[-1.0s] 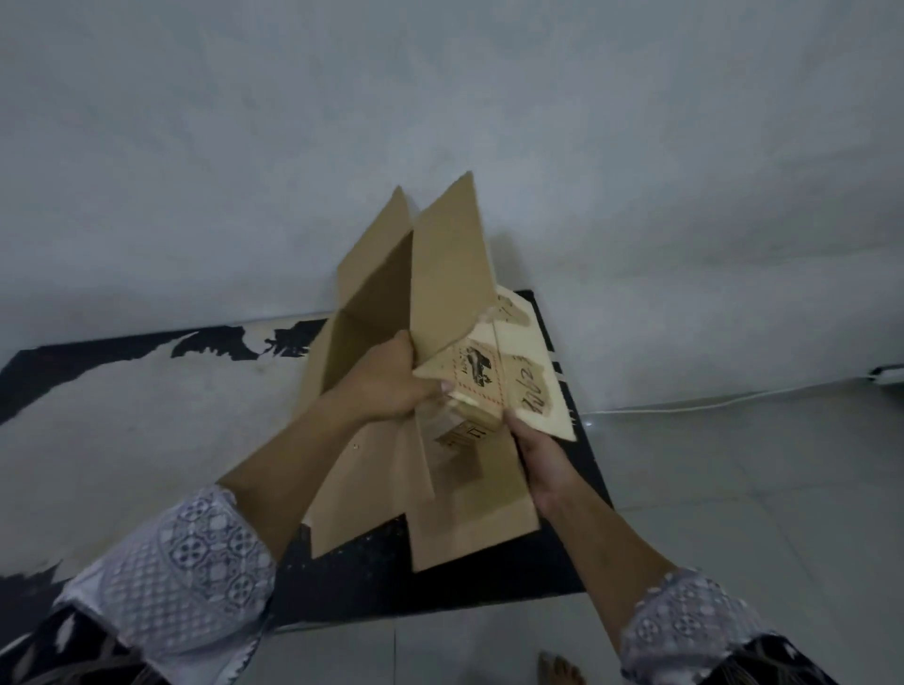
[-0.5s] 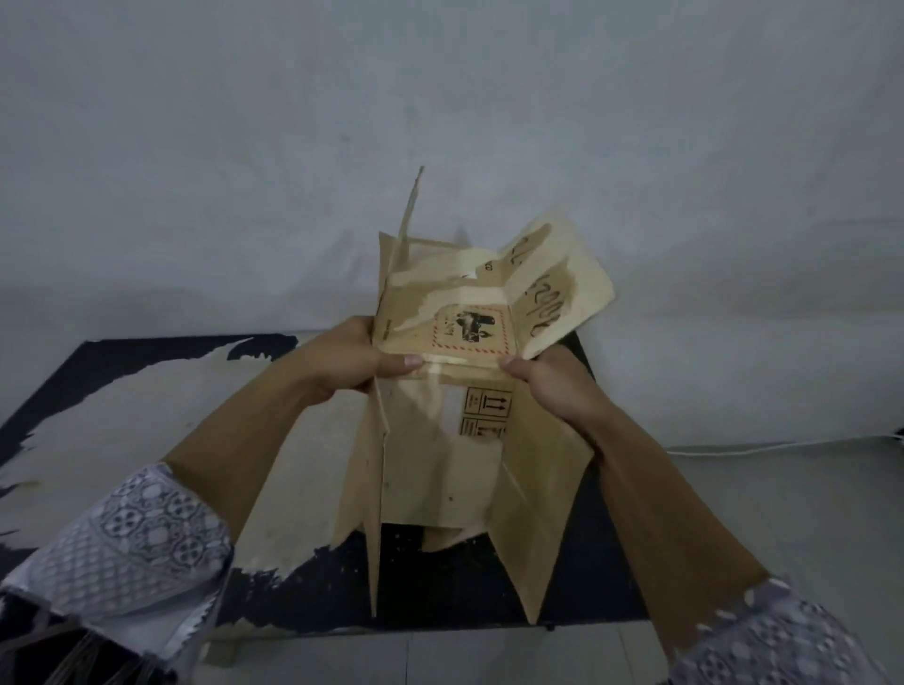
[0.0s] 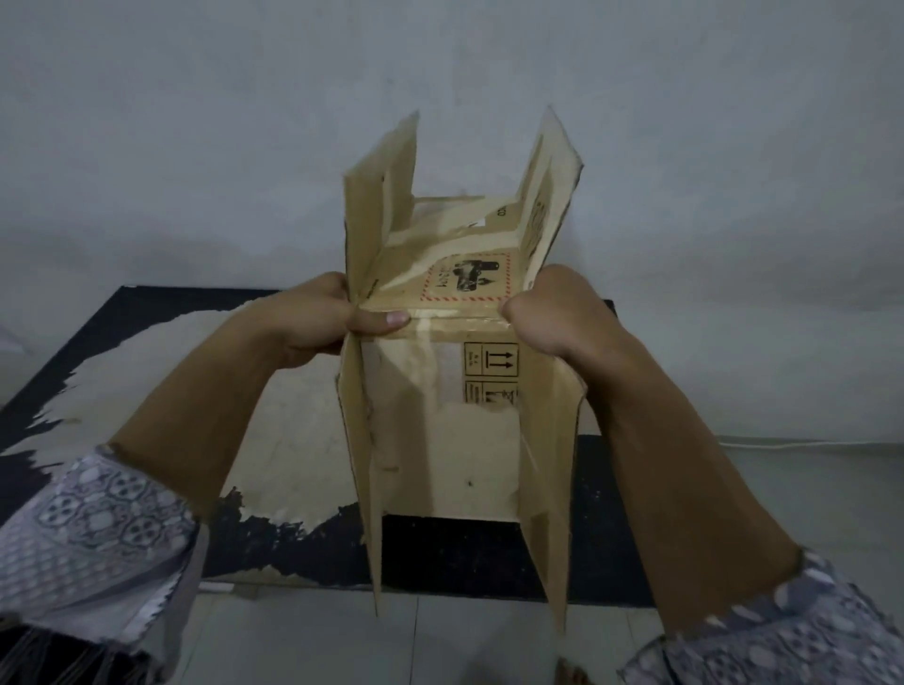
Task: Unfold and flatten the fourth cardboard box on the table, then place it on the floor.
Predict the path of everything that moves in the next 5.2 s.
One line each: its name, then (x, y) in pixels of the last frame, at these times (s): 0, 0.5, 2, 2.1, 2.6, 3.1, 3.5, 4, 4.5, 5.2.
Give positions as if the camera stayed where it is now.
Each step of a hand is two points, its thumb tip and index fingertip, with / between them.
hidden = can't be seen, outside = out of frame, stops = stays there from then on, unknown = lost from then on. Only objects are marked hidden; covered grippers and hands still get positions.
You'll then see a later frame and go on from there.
brown cardboard box with torn patches: (449, 331) (466, 386) (431, 412) (419, 410) (405, 441) (409, 435) (406, 433) (308, 407) (106, 401) outside
left hand: (413, 330)/(412, 307) (434, 355)/(432, 346) (343, 442)/(331, 422) (339, 436)/(320, 426) (297, 465)/(289, 456) (312, 467)/(282, 461) (304, 422)/(284, 428) (162, 412)/(160, 404) outside outside
right hand: (505, 299)/(497, 303) (506, 379)/(506, 370) (512, 436)/(536, 422) (501, 422)/(533, 403) (513, 460)/(528, 437) (487, 403)/(521, 398) (489, 399)/(510, 405) (399, 349)/(409, 348) (227, 343)/(249, 339) (83, 317)/(112, 316)

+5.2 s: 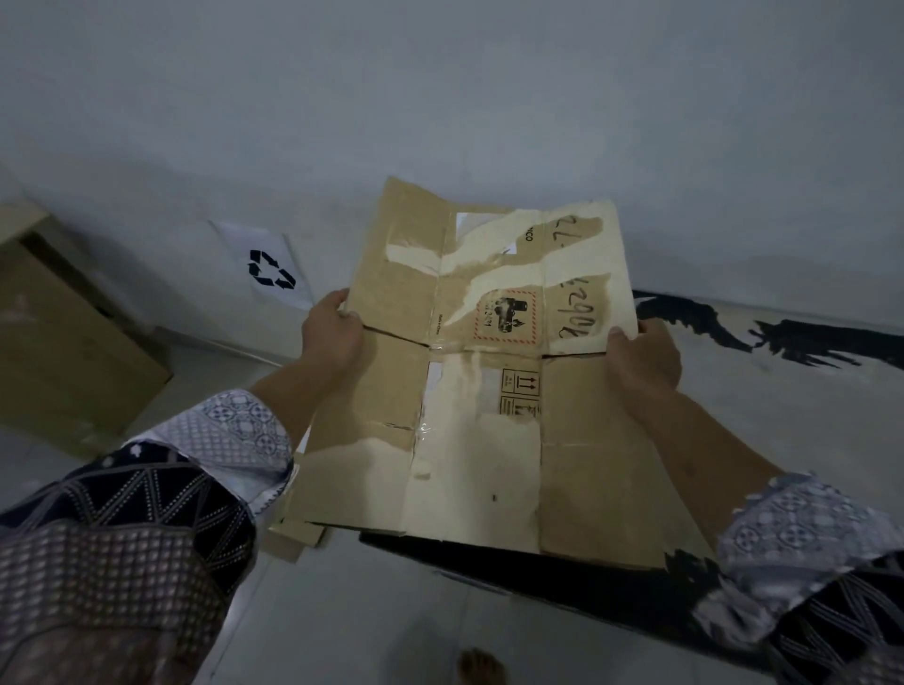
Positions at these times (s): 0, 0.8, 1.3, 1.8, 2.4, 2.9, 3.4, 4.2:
brown cardboard box with torn patches: (484, 354) (214, 363) (133, 406) (214, 441) (280, 453) (289, 464) (293, 458) (293, 458)
left hand: (345, 314)/(350, 293) (113, 309)/(139, 293) (55, 349)/(83, 338) (155, 405)/(168, 392) (232, 428)/(238, 418) (253, 449)/(253, 437) (250, 460)/(245, 433) (249, 472)/(246, 461)
right hand: (621, 329)/(634, 328) (316, 365)/(340, 369) (216, 418)/(238, 428) (276, 450)/(290, 458) (328, 456)/(337, 461) (322, 471)/(342, 466) (323, 483)/(349, 463) (306, 489)/(334, 474)

